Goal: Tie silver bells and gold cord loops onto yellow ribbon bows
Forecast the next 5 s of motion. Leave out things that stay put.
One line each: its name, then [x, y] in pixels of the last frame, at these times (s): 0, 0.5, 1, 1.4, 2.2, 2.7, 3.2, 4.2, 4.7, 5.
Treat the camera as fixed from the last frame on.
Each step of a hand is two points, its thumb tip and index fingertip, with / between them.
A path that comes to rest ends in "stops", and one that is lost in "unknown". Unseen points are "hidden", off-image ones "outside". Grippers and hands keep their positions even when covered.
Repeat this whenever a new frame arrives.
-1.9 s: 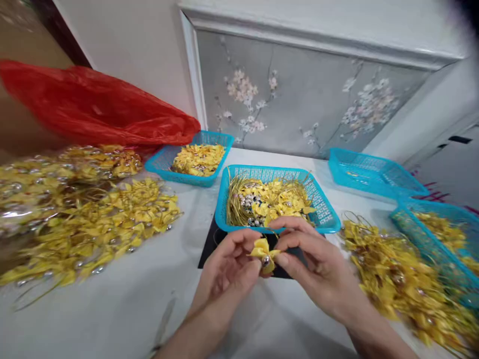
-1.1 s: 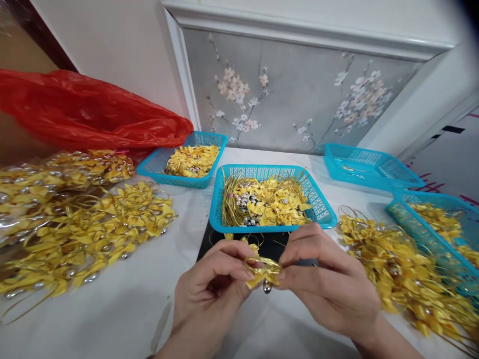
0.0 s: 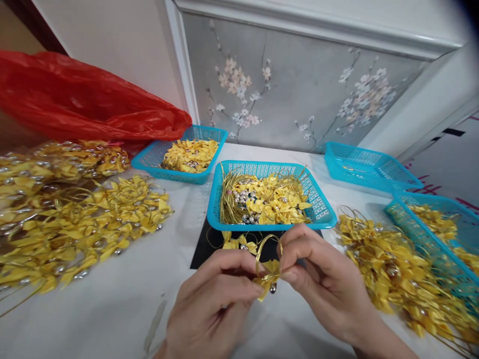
yellow ribbon bow with silver bell and gold loop: [269, 278] [269, 275] [270, 272] [268, 268] [266, 265] [264, 264] [265, 266] [273, 279] [266, 270] [261, 266]
left hand: [247, 281]/[266, 299] [243, 283]/[265, 300] [246, 283]/[270, 298] [248, 273]/[260, 285] [246, 280]/[265, 290] [245, 282]/[262, 292] [251, 292]/[262, 288] [255, 277]/[274, 290] [254, 269]/[260, 274] [254, 263]/[255, 263]
right hand: [279, 270]/[283, 280] [285, 273]/[282, 274] [284, 269]/[278, 281] [291, 260]/[282, 269] [280, 260]/[279, 275] [275, 273]/[272, 280] [283, 264]/[280, 276] [279, 260]/[284, 270] [301, 233]/[298, 233] [268, 271]/[268, 262]

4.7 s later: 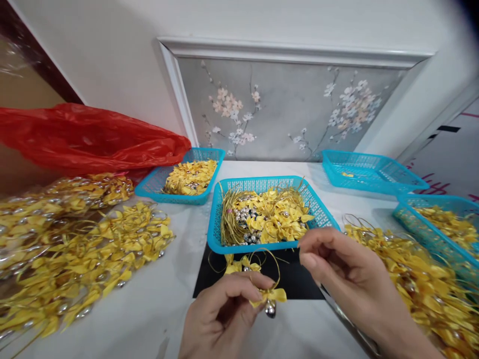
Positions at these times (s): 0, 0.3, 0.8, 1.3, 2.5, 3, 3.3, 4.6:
yellow ribbon bow with silver bell and gold loop: [270, 298] [264, 294] [260, 293] [255, 292] [261, 287] [262, 290] [265, 297] [273, 312]
left hand: [258, 297]/[263, 304] [258, 291]/[258, 291] [256, 288]/[256, 293] [259, 288]/[252, 295] [251, 275]/[253, 288] [251, 280]/[256, 295] [255, 281]/[260, 302] [262, 286]/[261, 316]
right hand: [303, 254]/[299, 255] [272, 300]/[271, 291] [277, 285]/[265, 305] [278, 292]/[261, 307] [265, 296]/[266, 272] [262, 308]/[263, 291] [271, 288]/[268, 294] [270, 288]/[270, 297]

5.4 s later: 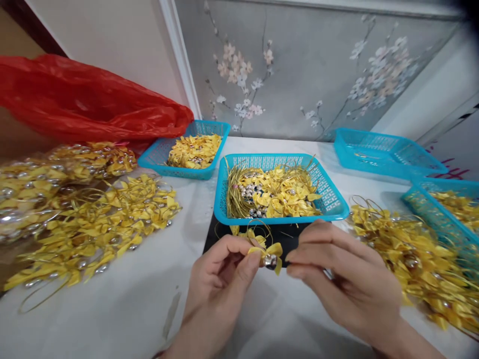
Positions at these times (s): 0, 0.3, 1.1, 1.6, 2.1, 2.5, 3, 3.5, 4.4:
yellow ribbon bow with silver bell and gold loop: [267, 256] [266, 257] [268, 254] [268, 258] [268, 258] [261, 251] [258, 253] [261, 253] [263, 258]
left hand: [260, 250]/[261, 260] [254, 257]/[261, 264] [257, 261]/[265, 265] [263, 259]/[267, 268] [263, 255]/[265, 259] [256, 249]/[259, 252] [251, 244]/[253, 248] [275, 264]/[266, 247] [270, 259]/[264, 241]
right hand: [290, 261]/[287, 268] [279, 267]/[281, 261] [269, 270]/[276, 263] [280, 262]/[275, 267] [281, 254]/[272, 255] [280, 271]/[264, 265] [279, 259]/[268, 261] [273, 259]/[273, 265] [274, 254]/[277, 269]

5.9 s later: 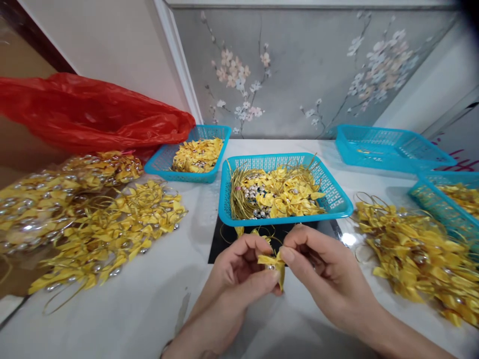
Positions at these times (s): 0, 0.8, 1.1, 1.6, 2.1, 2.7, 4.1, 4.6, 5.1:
yellow ribbon bow with silver bell and gold loop: [274, 265] [280, 253] [281, 254] [282, 261] [274, 264] [255, 248] [263, 270] [266, 263] [269, 262]
left hand: [284, 271]/[274, 256] [271, 253]/[269, 254] [280, 259]/[267, 246] [284, 263]/[279, 259] [268, 250]/[274, 259] [256, 240]/[260, 254] [261, 249]/[266, 271] [256, 245]/[258, 242] [267, 252]/[266, 251]
right hand: [284, 251]/[288, 268] [284, 244]/[286, 262] [282, 240]/[288, 260] [279, 243]/[290, 264] [277, 253]/[285, 265] [257, 268]/[264, 275] [268, 276]/[287, 291] [280, 246]/[285, 265] [276, 246]/[281, 268]

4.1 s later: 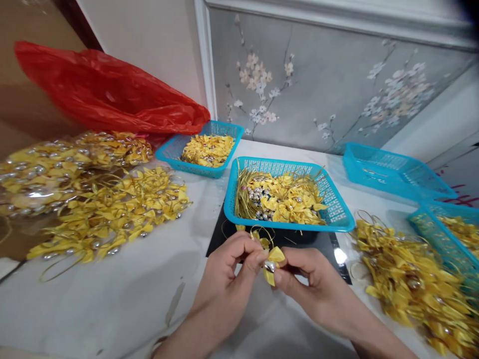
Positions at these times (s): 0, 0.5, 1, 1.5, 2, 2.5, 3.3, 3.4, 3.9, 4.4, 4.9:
yellow ribbon bow with silver bell and gold loop: [272, 264] [277, 260] [272, 262] [278, 251] [263, 258] stops
yellow ribbon bow with silver bell and gold loop: hidden hidden hidden hidden hidden [275, 212] [277, 253] [276, 255] [274, 251] [274, 248] [283, 252]
left hand: [265, 248]/[267, 270] [262, 242]/[263, 240] [270, 252]/[269, 250] [233, 222]/[227, 207] [234, 223]/[229, 215] [258, 232]/[262, 240] [271, 258]/[267, 220] [272, 260]/[273, 227] [272, 254]/[269, 240] [274, 251]/[265, 239] [272, 256]/[288, 255]
right hand: [267, 276]/[284, 293] [284, 247]/[286, 266] [281, 247]/[282, 269] [292, 242]/[285, 252] [298, 233]/[284, 231] [275, 209]/[278, 212] [302, 219]/[302, 227] [303, 224]/[302, 236] [312, 251]/[301, 265] [323, 259]/[300, 266] [302, 246]/[301, 275]

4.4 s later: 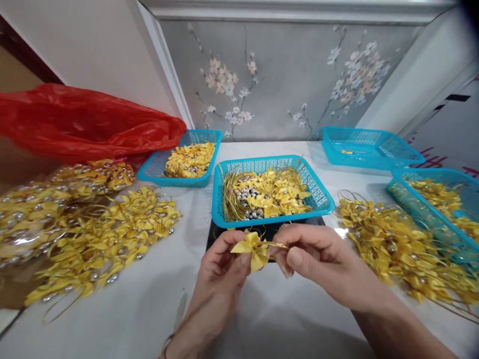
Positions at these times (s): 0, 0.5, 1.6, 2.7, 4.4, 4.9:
yellow ribbon bow with silver bell and gold loop: [252, 250] [265, 251] [261, 253] [263, 257] hidden hidden
left hand: [255, 252]/[248, 242] [258, 256]/[269, 253] [258, 246]/[254, 246] [253, 251]/[252, 254] [65, 332]/[79, 336] unknown
right hand: [287, 254]/[271, 263] [277, 243]/[284, 268] [278, 238]/[273, 235] [270, 242]/[268, 261] [278, 263]/[271, 260] [272, 245]/[265, 257]

